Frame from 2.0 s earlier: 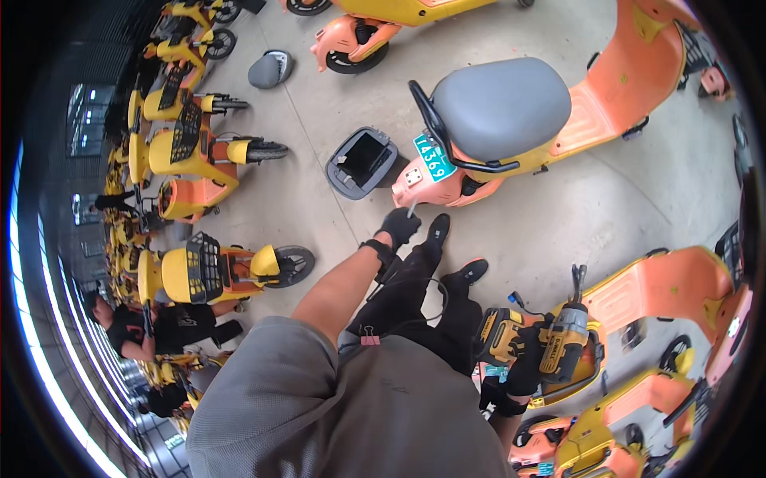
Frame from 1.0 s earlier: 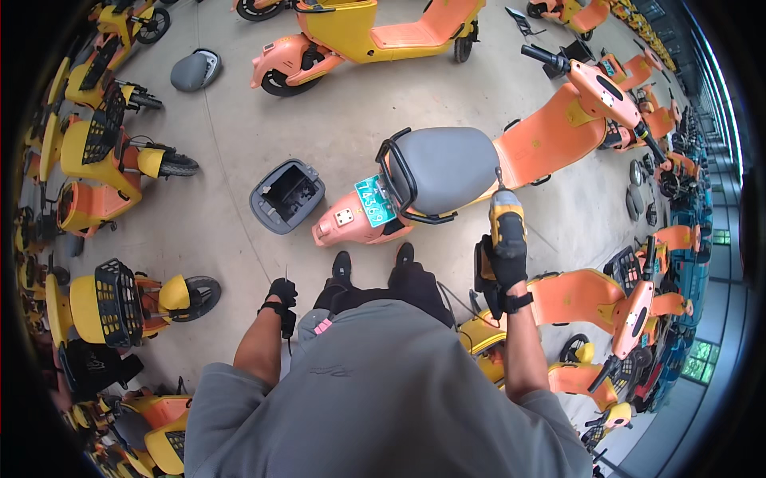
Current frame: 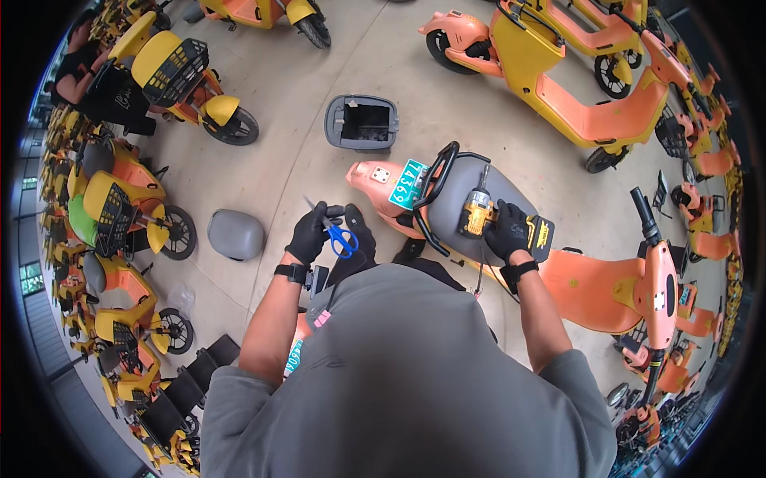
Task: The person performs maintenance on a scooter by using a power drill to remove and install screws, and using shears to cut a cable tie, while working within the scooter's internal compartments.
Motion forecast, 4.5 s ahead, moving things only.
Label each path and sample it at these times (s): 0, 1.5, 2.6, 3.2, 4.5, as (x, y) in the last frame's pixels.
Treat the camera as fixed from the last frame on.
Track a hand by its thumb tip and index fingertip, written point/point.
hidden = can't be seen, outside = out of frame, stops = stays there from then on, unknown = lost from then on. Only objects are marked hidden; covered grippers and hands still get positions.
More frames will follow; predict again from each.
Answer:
blue-handled scissors: (333, 231) (400, 233) (410, 222) (413, 192) (448, 181)
left hand: (322, 203)/(341, 210) (429, 198)/(437, 190) (408, 186)/(405, 187) (405, 179)/(400, 178) (293, 182)/(294, 177)
right hand: (491, 228)/(501, 202) (383, 237)/(389, 238) (406, 218)/(402, 223) (412, 183)/(399, 192) (435, 186)/(439, 184)

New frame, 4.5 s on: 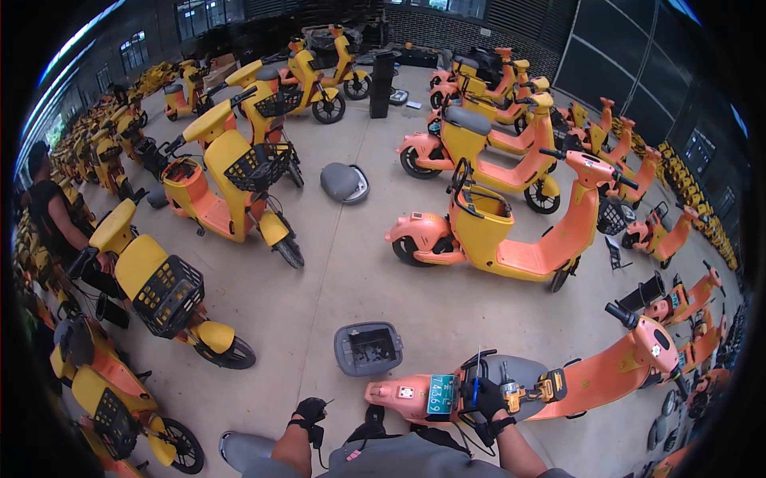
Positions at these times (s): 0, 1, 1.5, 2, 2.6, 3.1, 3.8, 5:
blue-handled scissors: (476, 380) (459, 376) (462, 375) (463, 375) (499, 374) (541, 422) (536, 390) hidden
left hand: (324, 413)/(322, 408) (338, 474)/(338, 476) outside (326, 402)/(324, 393) (350, 380)/(350, 384) (319, 418)/(318, 414) (300, 435)/(297, 435) (311, 438)/(311, 438)
right hand: (468, 388)/(470, 385) (453, 387)/(460, 382) (454, 384)/(462, 381) (454, 385)/(464, 384) (490, 378)/(488, 378) (529, 419)/(534, 424) (534, 397)/(534, 393) (523, 396)/(522, 387)

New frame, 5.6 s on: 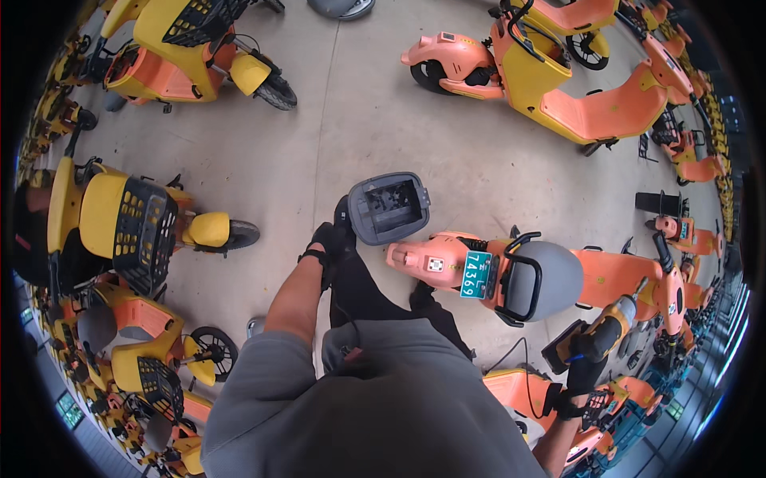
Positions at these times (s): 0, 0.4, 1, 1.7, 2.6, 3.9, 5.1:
yellow and black power drill: (596, 337) (526, 340) (500, 267) (559, 76) (558, 81) (584, 95) (580, 75)
blue-handled scissors: (576, 357) hidden hidden (538, 169) hidden hidden (571, 111)
gray plastic seat bucket: (389, 208) (394, 220) (356, 164) (357, 24) (413, 44) (428, 21) (428, 21)
left hand: (342, 228)/(334, 232) (365, 222)/(360, 218) (342, 181)/(338, 185) (332, 31)/(334, 29) (385, 47)/(382, 50) (508, 1)/(499, 2) (508, 3)/(501, 4)
right hand: (582, 342)/(589, 334) (527, 357)/(537, 349) (493, 317)/(500, 306) (536, 152)/(542, 152) (544, 91)/(549, 99) (572, 122)/(569, 120) (568, 108)/(571, 103)

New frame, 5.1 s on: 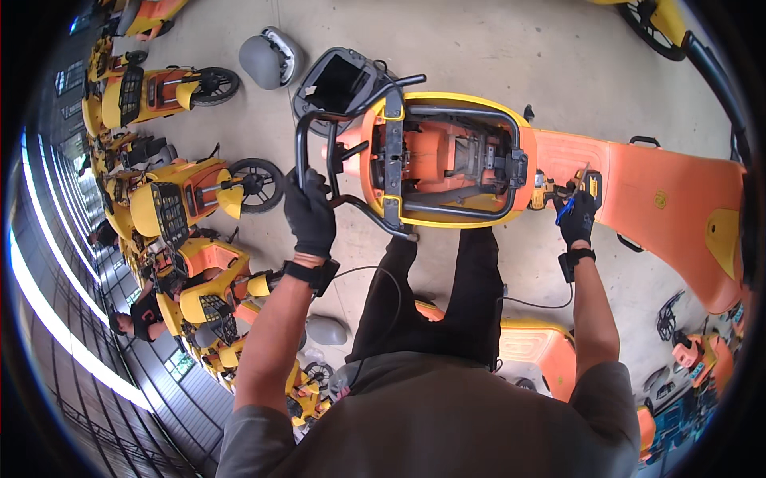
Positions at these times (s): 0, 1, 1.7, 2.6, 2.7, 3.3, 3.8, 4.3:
blue-handled scissors: (564, 209) (465, 285) (415, 342) (325, 242) (322, 235) (360, 172) (339, 187) (322, 218)
left hand: (313, 173)/(311, 170) (335, 180)/(338, 169) (400, 146)/(403, 150) (357, 146)/(355, 139) (356, 144)/(354, 137) (357, 148)/(356, 133) (335, 141)/(332, 132) (303, 219)/(306, 226)
right hand: (560, 203)/(571, 190) (444, 281)/(452, 272) (398, 339)/(411, 327) (313, 253)/(320, 243) (310, 249)/(318, 239) (354, 157)/(352, 167) (324, 178)/(333, 192) (308, 221)/(317, 219)

